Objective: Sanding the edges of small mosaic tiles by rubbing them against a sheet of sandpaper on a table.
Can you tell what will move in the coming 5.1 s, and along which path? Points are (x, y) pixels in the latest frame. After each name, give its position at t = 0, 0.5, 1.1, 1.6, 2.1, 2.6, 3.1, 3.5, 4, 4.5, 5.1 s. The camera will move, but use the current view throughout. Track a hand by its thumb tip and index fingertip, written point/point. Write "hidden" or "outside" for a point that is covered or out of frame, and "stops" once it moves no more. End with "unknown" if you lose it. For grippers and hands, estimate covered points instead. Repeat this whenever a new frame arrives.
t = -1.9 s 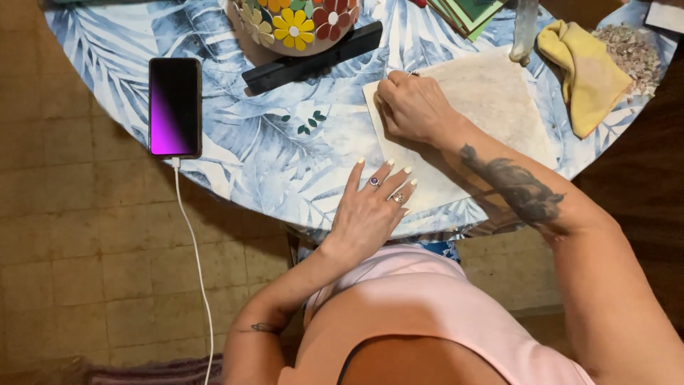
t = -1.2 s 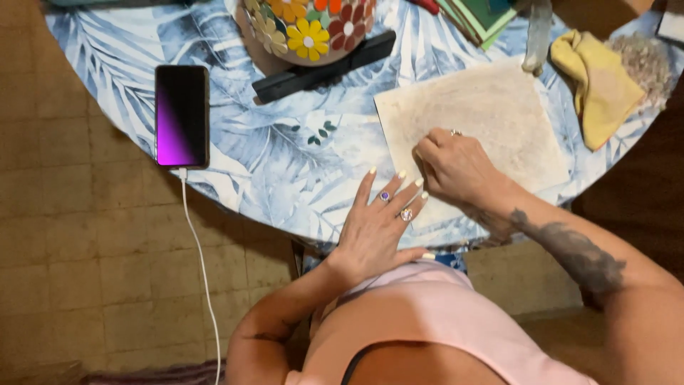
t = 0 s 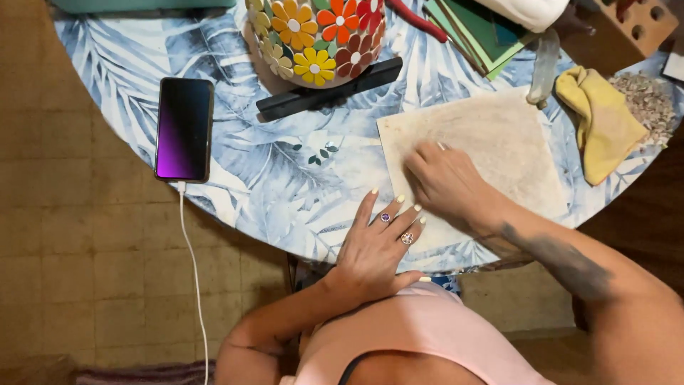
small dark green leaf-shaped tile: hidden hidden hidden (449, 164) (445, 164) (441, 163) (441, 163) (442, 163) hidden hidden (315, 142)
left hand: (423, 276)/(421, 224) (421, 272)/(424, 219) (451, 169)/(454, 167) (453, 179)/(463, 163) (456, 179)/(464, 162) (452, 180)/(461, 160) (449, 180)/(456, 159) (447, 178)/(455, 163) (396, 190)/(397, 188) (318, 142)/(311, 144) (276, 154)/(272, 144)
right hand: (411, 172)/(416, 171) (448, 205)/(449, 203) (454, 172)/(432, 174) (466, 166)/(442, 173) (456, 160)/(455, 186) (453, 181)/(452, 187) (453, 187)/(446, 182) (453, 186)/(446, 182) (441, 189)/(440, 187) (449, 185)/(446, 183) (447, 182)/(443, 179)

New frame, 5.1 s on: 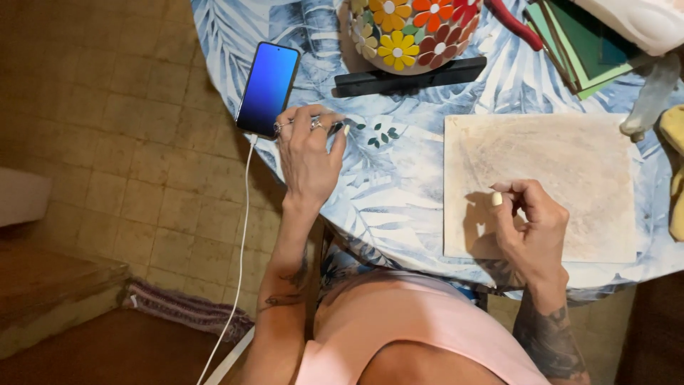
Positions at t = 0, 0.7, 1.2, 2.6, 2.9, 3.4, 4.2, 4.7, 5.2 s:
small dark green leaf-shaped tile: (360, 126) (419, 163) (469, 194) (476, 196) hidden hidden hidden hidden hidden
left hand: (341, 129)/(340, 120) (395, 159)/(393, 150) (473, 204)/(474, 195) (471, 209)/(472, 205) (457, 212)/(442, 168) (453, 233)/(446, 165) (453, 230)/(448, 162) stops
right hand: (501, 194)/(497, 190) (471, 184)/(467, 204) (485, 192)/(478, 216) (490, 195)/(486, 221) (483, 190)/(481, 206) (463, 158)/(471, 163) (469, 206)/(481, 213) (464, 203)/(476, 207) (464, 191)/(474, 193)

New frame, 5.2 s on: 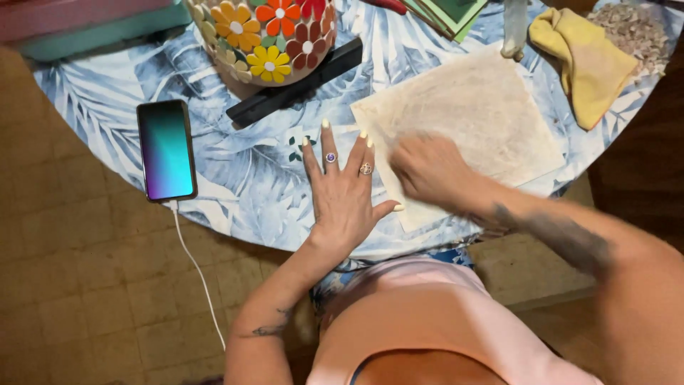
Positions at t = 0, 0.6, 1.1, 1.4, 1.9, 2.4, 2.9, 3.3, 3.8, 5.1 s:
small dark green leaf-shaped tile: hidden hidden hidden hidden (440, 154) (426, 162) (423, 163) hidden hidden hidden
left hand: (399, 207)/(369, 146) (396, 205)/(366, 145) (397, 204)/(367, 145) (397, 205)/(368, 143) (423, 194)/(390, 145) (416, 175)/(426, 151) (416, 172)/(421, 156) (404, 192)/(373, 137) (409, 206)/(370, 146) (403, 208)/(371, 144)
right hand: (393, 166)/(403, 164) (363, 119)/(372, 121) (356, 108)/(367, 111) (514, 142)/(510, 158) (445, 150)/(458, 171) (426, 154)/(429, 178) (427, 156)/(435, 183) (415, 160)/(423, 166) (416, 190)/(427, 193) (427, 219)/(433, 209)

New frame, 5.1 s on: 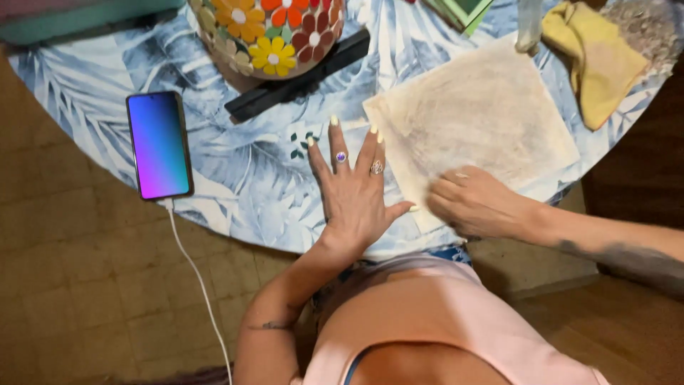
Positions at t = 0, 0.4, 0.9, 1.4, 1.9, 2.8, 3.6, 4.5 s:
small dark green leaf-shaped tile: hidden (455, 158) hidden hidden hidden hidden (439, 169) (439, 165)
left hand: (411, 207)/(379, 141) (417, 203)/(381, 138) (416, 202)/(379, 142) (416, 204)/(380, 138) (414, 202)/(378, 136) (419, 206)/(379, 142) (435, 159)/(435, 161) (431, 175)/(432, 167)
right hand: (434, 217)/(440, 206) (458, 150)/(471, 169) (431, 181)/(432, 183) (418, 189)/(422, 179) (381, 133)/(389, 133) (448, 194)/(452, 195) (447, 164)/(439, 184) (451, 160)/(443, 183)

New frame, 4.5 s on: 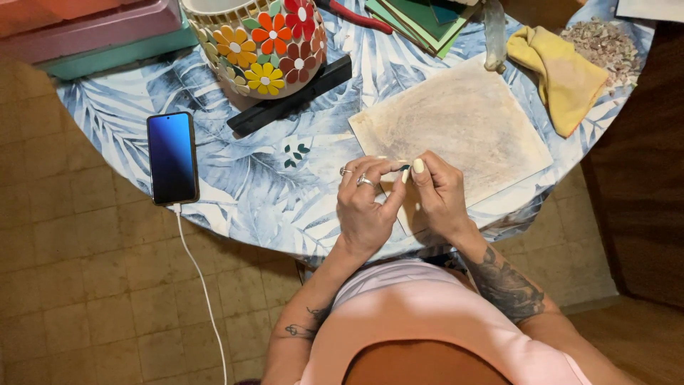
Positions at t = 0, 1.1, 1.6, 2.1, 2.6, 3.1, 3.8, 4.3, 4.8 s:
left hand: (399, 175)/(398, 167) (390, 208)/(355, 156) (395, 205)/(359, 154) (393, 207)/(358, 157) (392, 209)/(360, 156) (394, 208)/(360, 157) (401, 180)/(403, 160) (397, 173)/(399, 160) (400, 172)/(397, 168)
right hand: (416, 162)/(414, 184) (375, 145)/(383, 146) (382, 162)/(394, 159) (365, 134)/(376, 135) (373, 160)/(383, 157) (408, 206)/(414, 200) (417, 156)/(421, 177) (410, 157)/(414, 179) (404, 164)/(405, 181)

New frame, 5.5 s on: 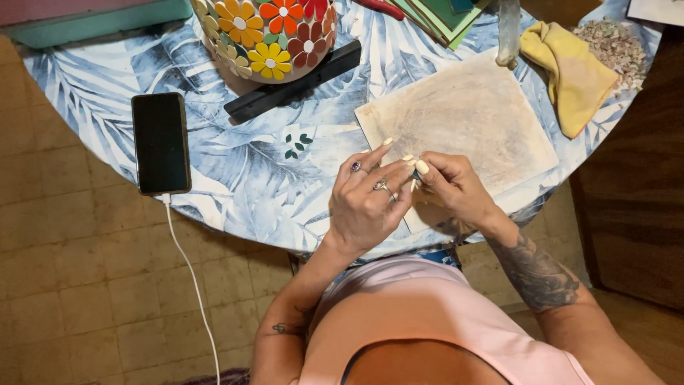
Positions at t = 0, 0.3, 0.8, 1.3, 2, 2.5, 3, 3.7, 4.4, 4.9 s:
small dark green leaf-shaped tile: (417, 173) (418, 173) (417, 174) hidden hidden hidden hidden hidden (433, 182) (435, 183)
left hand: (410, 181)/(413, 172) (408, 180)/(413, 169) (412, 180)/(418, 170) (398, 203)/(365, 152) (399, 206)/(368, 151) (400, 206)/(369, 151) (400, 207)/(369, 152) (428, 188)/(431, 159) (427, 187)/(428, 181) (426, 187)/(429, 182)
right hand: (416, 167)/(421, 190) (418, 166)/(425, 191) (421, 171)/(422, 196) (399, 162)/(403, 165) (379, 140)/(390, 141) (377, 145)/(387, 141) (373, 142)/(386, 139) (453, 174)/(457, 186) (436, 176)/(444, 199) (438, 178)/(444, 199)

